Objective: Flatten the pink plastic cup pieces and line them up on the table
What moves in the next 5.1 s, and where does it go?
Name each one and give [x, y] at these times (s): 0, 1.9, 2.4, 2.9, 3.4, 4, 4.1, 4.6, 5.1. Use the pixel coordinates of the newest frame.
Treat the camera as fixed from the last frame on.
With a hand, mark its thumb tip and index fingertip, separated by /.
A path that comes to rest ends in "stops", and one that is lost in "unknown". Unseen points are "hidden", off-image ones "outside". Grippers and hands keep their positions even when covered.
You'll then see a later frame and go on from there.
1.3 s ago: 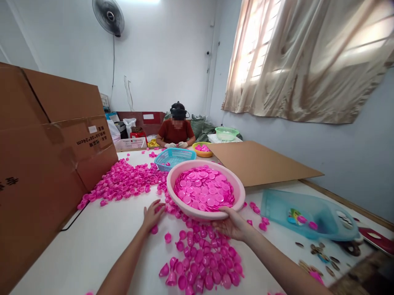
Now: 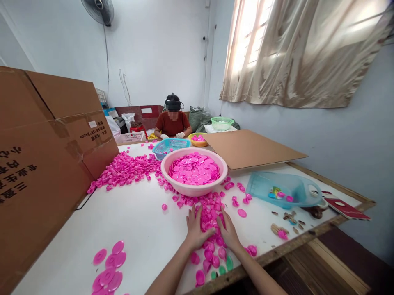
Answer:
pile of pink plastic cups: [211, 223] [209, 214] [209, 214] [209, 214] [209, 214] [209, 214] [209, 214] [209, 214] [217, 222]
handful of pink plastic discs: hidden [196, 177] [199, 176] [164, 181] [132, 247] [115, 269] [121, 270] [128, 259] [117, 266]
left hand: [212, 232]/[199, 208] [179, 214]/[168, 202] [179, 215]/[167, 202] [137, 243]/[131, 231] [118, 273]/[109, 258] [108, 288]/[97, 265] [107, 288]/[100, 264] [143, 267]/[137, 244] [154, 252]/[148, 237]
right hand: [218, 220]/[221, 208] [194, 184]/[195, 174] [198, 179]/[196, 171] [165, 186]/[159, 180] [131, 254]/[123, 252] [103, 275]/[97, 260] [107, 275]/[100, 261] [197, 246]/[191, 228] [186, 230]/[180, 226]

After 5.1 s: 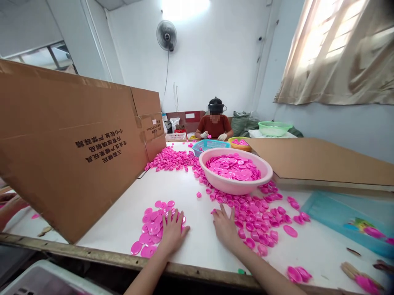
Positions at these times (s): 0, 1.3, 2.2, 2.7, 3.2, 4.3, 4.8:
pink plastic cup piece with disc: hidden [204, 223] [191, 231] hidden hidden hidden hidden
left hand: [187, 224]/[183, 211] [205, 207]/[202, 206] [193, 211]/[193, 215] [123, 257]/[126, 248] [184, 214]/[186, 217] [207, 204]/[205, 204] [205, 206]/[206, 203]
right hand: [218, 219]/[213, 214] [204, 225]/[206, 223] [197, 218]/[197, 216] [200, 202]/[196, 198] [202, 224]/[200, 218] [206, 216]/[207, 217] [207, 218]/[207, 218]

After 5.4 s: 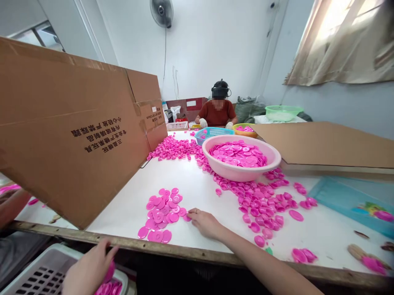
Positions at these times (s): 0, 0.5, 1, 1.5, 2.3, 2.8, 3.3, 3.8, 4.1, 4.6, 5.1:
pink plastic disc: [187, 217] [228, 219] [228, 212] [207, 208] [209, 213] [203, 215] hidden hidden hidden hidden hidden
pink plastic cup piece: hidden hidden [204, 205] [205, 206] [207, 211] [203, 214] hidden hidden hidden hidden hidden
pink plastic disc: hidden hidden hidden hidden hidden hidden hidden [211, 202] [197, 189] [202, 191] [210, 205]
right hand: [193, 221]/[186, 217] [228, 218]/[223, 213] [227, 209]/[227, 206] [206, 205]/[206, 205] [206, 209]/[211, 210] [211, 206]/[213, 210] [263, 192]/[255, 188] [225, 196]/[222, 197] [228, 199]/[229, 189] [213, 206]/[210, 202] [214, 199]/[210, 202]

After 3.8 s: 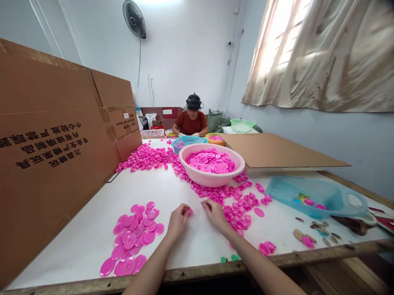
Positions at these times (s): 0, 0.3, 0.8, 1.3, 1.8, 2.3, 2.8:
pink plastic disc: [190, 212] [175, 201] [180, 202] [189, 215] [190, 212] [188, 220] [189, 222]
left hand: [191, 208]/[191, 209] [175, 198]/[175, 198] [180, 200]/[180, 202] [189, 212]/[190, 212] [188, 212]/[189, 206] [187, 205]/[186, 212] [187, 204]/[186, 204]
right hand: [203, 204]/[199, 206] [206, 207]/[206, 195] [191, 216]/[188, 212] [192, 209]/[189, 213] [191, 209]/[191, 211] [186, 217]/[189, 218] [186, 219]/[191, 218]

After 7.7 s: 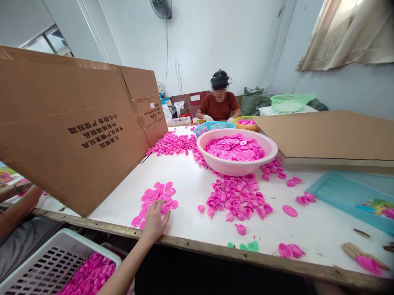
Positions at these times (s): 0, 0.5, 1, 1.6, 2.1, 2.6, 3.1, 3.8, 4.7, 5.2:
pink plastic cup piece: [201, 209] [201, 209] [190, 208] [191, 195] [202, 193] [196, 196] [188, 195] [188, 195] hidden hidden
pink plastic cup piece: hidden hidden hidden hidden hidden [205, 210] [200, 202] hidden hidden hidden
left hand: [169, 210]/[168, 202] [175, 203]/[177, 202] [189, 213]/[193, 201] [191, 197]/[190, 196] [201, 196]/[205, 191] [195, 198]/[199, 191] [201, 206]/[203, 201] [213, 206]/[217, 205] [210, 185]/[216, 177] [200, 182]/[201, 183]

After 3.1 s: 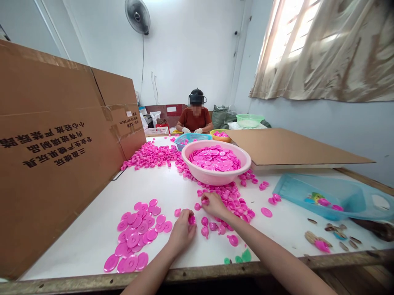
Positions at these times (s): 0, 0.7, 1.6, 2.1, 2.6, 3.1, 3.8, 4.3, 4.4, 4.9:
left hand: [194, 224]/[195, 218] [205, 222]/[209, 220] [199, 198]/[204, 189] [189, 197]/[190, 197] [186, 199]/[186, 198] [198, 206]/[198, 203] [195, 202]/[195, 201] [192, 206]/[196, 204] [193, 209]/[197, 205] [196, 209]/[196, 207]
right hand: [204, 204]/[202, 202] [210, 198]/[205, 197] unknown

